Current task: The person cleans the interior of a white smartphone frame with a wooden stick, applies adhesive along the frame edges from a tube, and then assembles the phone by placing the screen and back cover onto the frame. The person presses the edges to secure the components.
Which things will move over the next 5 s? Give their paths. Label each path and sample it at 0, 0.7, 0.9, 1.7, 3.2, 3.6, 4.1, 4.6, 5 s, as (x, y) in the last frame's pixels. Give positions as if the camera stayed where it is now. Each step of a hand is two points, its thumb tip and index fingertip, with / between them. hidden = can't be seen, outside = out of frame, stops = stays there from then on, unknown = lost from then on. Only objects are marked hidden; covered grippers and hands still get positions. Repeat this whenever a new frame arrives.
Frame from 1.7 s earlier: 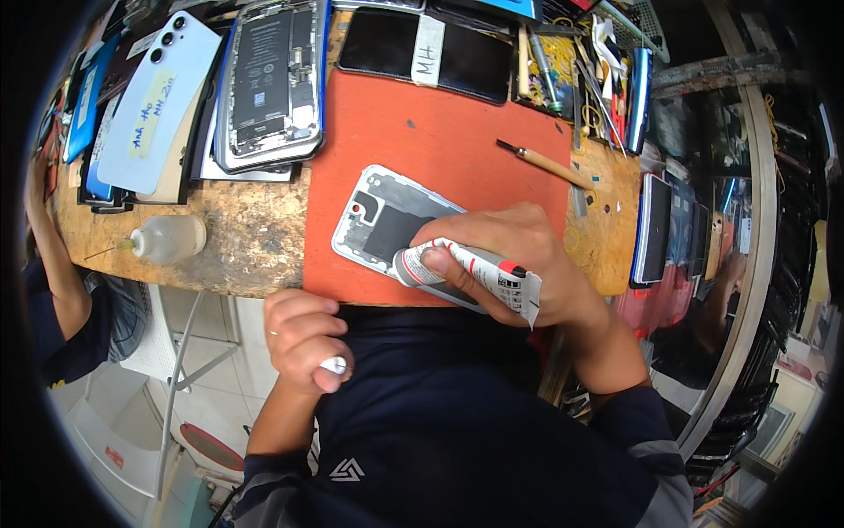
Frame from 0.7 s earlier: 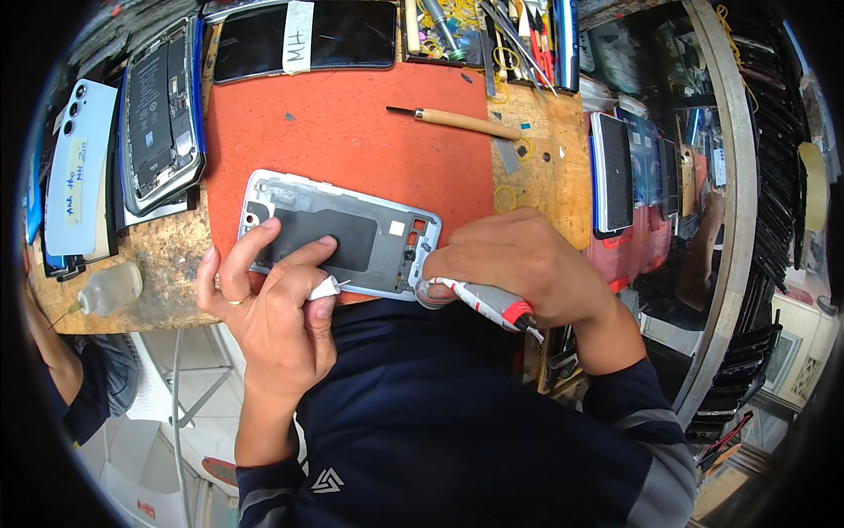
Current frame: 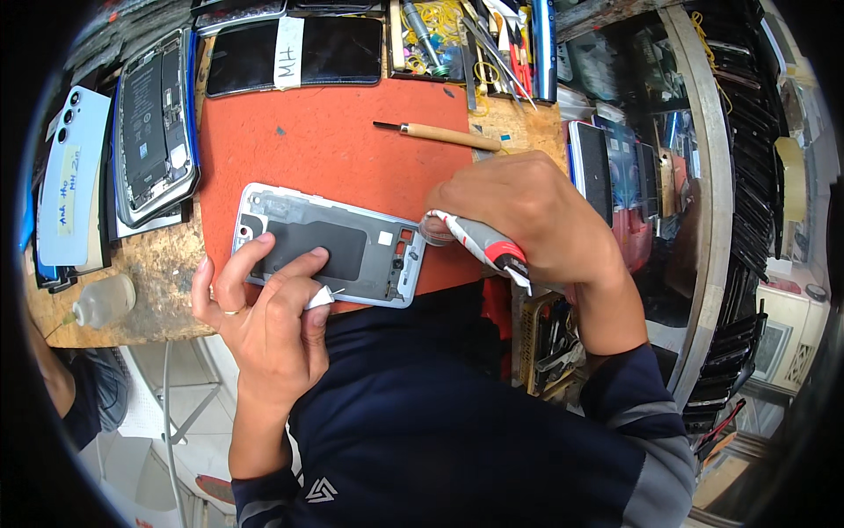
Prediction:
white and red adhesive tube: (477, 242) (360, 213) (346, 217) (395, 239) (475, 289) (596, 265) (562, 170) (505, 220) (465, 228)
small white pin cap: (320, 298) (338, 303) (342, 314) (340, 313) (324, 313) (249, 355) (149, 331) (143, 328) (155, 321)
left hand: (316, 293)/(308, 290) (336, 308)/(322, 296) (337, 323)/(321, 310) (333, 321)/(316, 314) (326, 316)/(306, 310) (246, 352)/(240, 326) (149, 337)/(144, 311) (134, 345)/(148, 305) (147, 330)/(157, 304)
right hand: (454, 235)/(443, 209) (333, 223)/(308, 164) (324, 246)/(284, 168) (384, 224)/(351, 186) (474, 266)/(467, 233) (560, 230)/(569, 195) (560, 152)/(515, 135) (456, 209)/(445, 191) (414, 218)/(406, 205)

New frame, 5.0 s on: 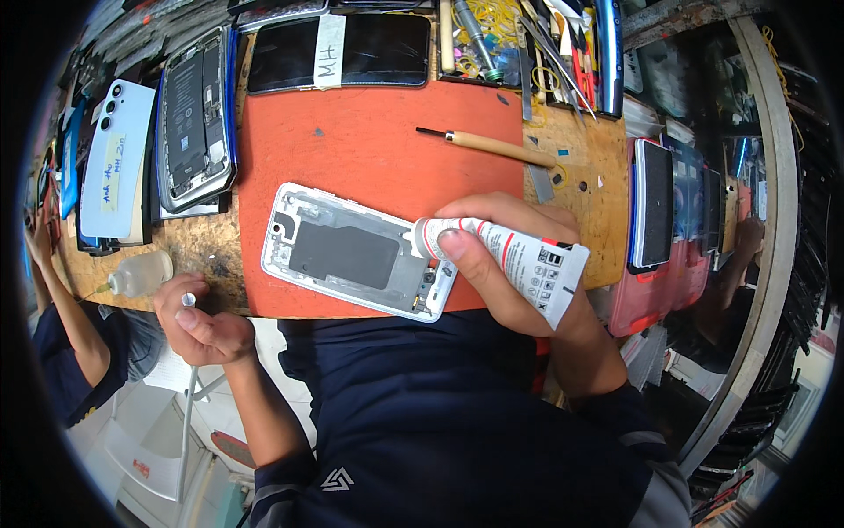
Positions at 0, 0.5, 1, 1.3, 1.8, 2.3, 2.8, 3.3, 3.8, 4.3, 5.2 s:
white and red adhesive tube: (501, 257) (436, 218) (391, 199) (370, 192) (413, 249) (386, 263) (414, 292) (502, 309) (523, 280) (458, 263) (490, 263)
small white pin cap: (189, 300) (206, 298) (213, 297) (215, 293) (214, 289) (214, 285) (205, 295) (189, 267) (194, 265) (203, 265) (207, 266)
left hand: (180, 308)/(194, 284) (196, 305)/(208, 282) (204, 299)/(213, 281) (205, 299)/(215, 280) (208, 291)/(214, 275) (207, 285)/(215, 272) (196, 310)/(212, 273) (194, 267)/(171, 247) (197, 264)/(175, 243) (205, 259)/(189, 241) (207, 261)/(191, 237)
right hand: (448, 241)/(442, 226) (373, 204)/(374, 191) (325, 196)/(332, 186) (312, 193)/(319, 186) (340, 236)/(344, 224) (321, 255)/(320, 240) (363, 283)/(364, 275) (441, 295)/(446, 292) (467, 264)/(462, 263) (394, 242)/(397, 242) (423, 239)/(422, 240)

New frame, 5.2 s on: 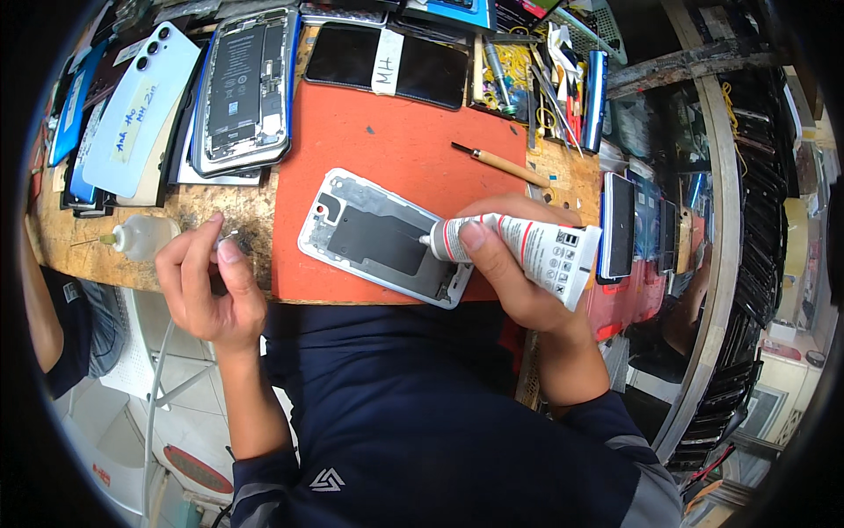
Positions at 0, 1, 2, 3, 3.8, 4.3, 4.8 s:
white and red adhesive tube: (517, 249) (455, 209) (409, 255) (507, 264) (512, 278) (584, 237) (507, 226)
small white pin cap: (222, 243) (204, 239) hidden (222, 235) (230, 261) (237, 267) (227, 248)
left hand: (222, 238)/(210, 209) (209, 230)/(198, 202) (212, 229)/(203, 201) (228, 245)/(208, 221) (222, 272)/(206, 242) (227, 281)/(216, 245) (223, 259)/(207, 239)
right hand: (464, 229)/(459, 231) (415, 194)/(415, 195) (366, 249)/(365, 239) (457, 289)/(452, 261) (468, 307)/(468, 277) (533, 254)/(537, 223) (461, 234)/(465, 199)

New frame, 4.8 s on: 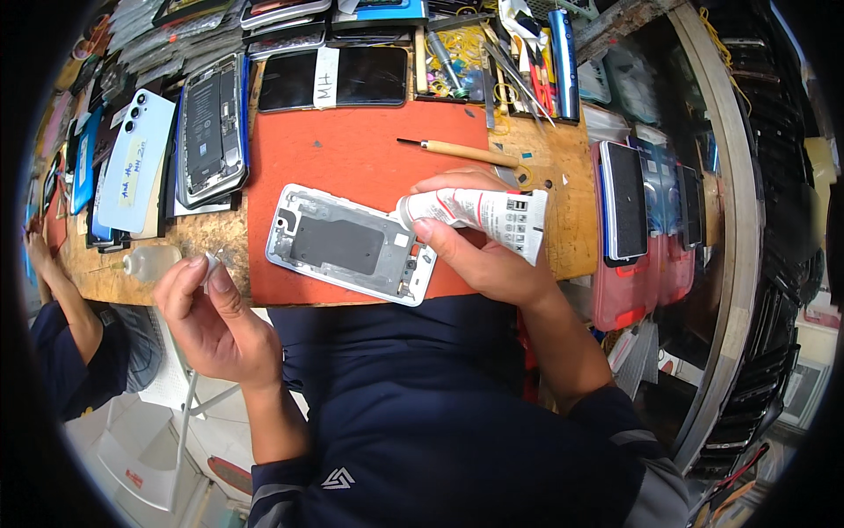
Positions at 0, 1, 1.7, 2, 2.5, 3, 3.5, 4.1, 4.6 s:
white and red adhesive tube: (472, 215) (511, 136) (535, 152) (528, 155) (528, 160) (539, 185) (534, 183) (521, 175) (533, 200)
small white pin cap: (211, 264) (356, 160) (409, 160) (413, 162) (405, 167) (404, 180) (388, 186) (400, 185) (386, 198)
left hand: (210, 273)/(194, 258) (312, 158)/(348, 146) (377, 155)/(399, 150) (383, 156)/(405, 151) (378, 158)/(395, 158) (385, 173)/(383, 192) (355, 169)/(377, 191) (369, 165)/(397, 182) (366, 164)/(387, 189)
right hand: (424, 229)/(422, 193) (483, 153)/(441, 127) (509, 166)/(483, 142) (508, 172)/(480, 142) (503, 174)/(478, 145) (467, 198)/(465, 161) (481, 200)/(463, 170) (495, 191)/(466, 166) (453, 229)/(463, 168)

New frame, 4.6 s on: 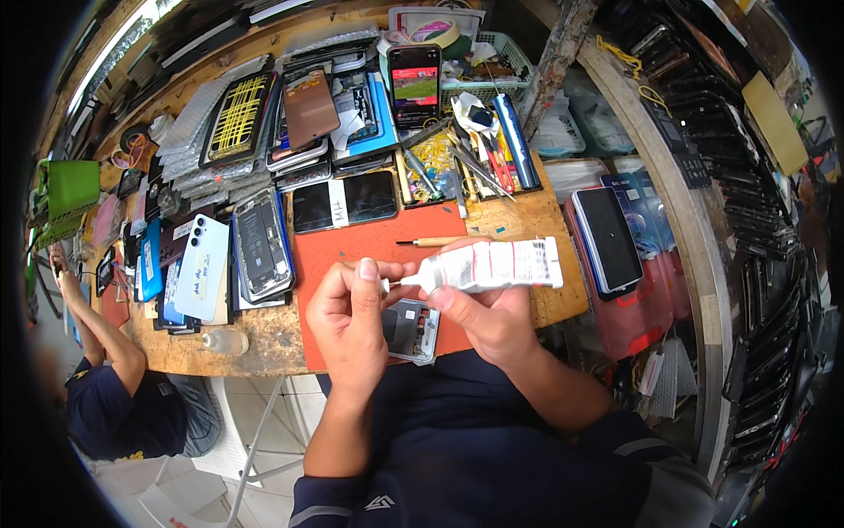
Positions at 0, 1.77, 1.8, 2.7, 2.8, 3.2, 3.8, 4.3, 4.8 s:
white and red adhesive tube: (489, 267) (470, 242) (465, 233) hidden hidden hidden hidden hidden hidden
copper-backed phone screen: (311, 107) (311, 107) (311, 107) (311, 107) (311, 107) (311, 107) (329, 141) (425, 227) (460, 192)
left hand: (367, 266)/(386, 279) (386, 280)/(387, 269) (384, 277)/(383, 262) (185, 301)/(179, 304) (183, 299)/(178, 302) (148, 339)/(161, 334) (256, 233)/(259, 216) (360, 240)/(363, 229) (372, 263)/(400, 244)
right hand: (434, 299)/(435, 256) (412, 280)/(405, 266) (412, 265)/(405, 253) (526, 205)/(527, 174) (542, 220)/(542, 193) (409, 168)/(410, 160) (390, 161)/(383, 167) (518, 192)/(487, 169) (502, 208)/(432, 158)

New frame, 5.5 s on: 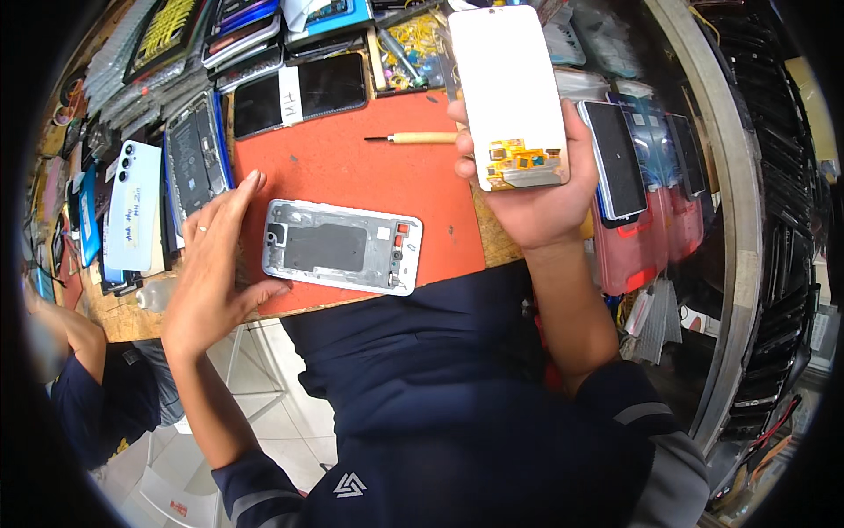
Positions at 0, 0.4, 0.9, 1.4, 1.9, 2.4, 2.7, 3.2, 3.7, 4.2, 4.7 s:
white smartphone frame: (342, 247) (338, 253) (349, 203) (405, 241) (394, 240) (300, 170) (285, 183) (279, 179) (271, 194) stops
copper-backed phone screen: (509, 98) (522, 108) (515, 100) (466, 111) (445, 112) (375, 140) (326, 149) (384, 122) (298, 156) (295, 150) (289, 152)
left hand: (279, 299)/(245, 172) (271, 302)/(258, 172) (356, 263)/(269, 117) (449, 298)/(347, 79) (421, 285)/(287, 80) (249, 126)/(297, 96) (241, 141)/(288, 95) (185, 172)/(312, 105) (220, 162)/(271, 95) (235, 153)/(270, 87) (230, 151)/(276, 92)
right hand: (571, 104)/(490, 72) (573, 130)/(502, 97) (541, 135)/(478, 97) (467, 133)/(439, 103) (438, 113)/(424, 83) (367, 202)/(357, 119) (343, 224)/(332, 122) (375, 196)/(357, 98) (326, 232)/(320, 134) (328, 228)/(321, 127) (320, 230)/(317, 126)

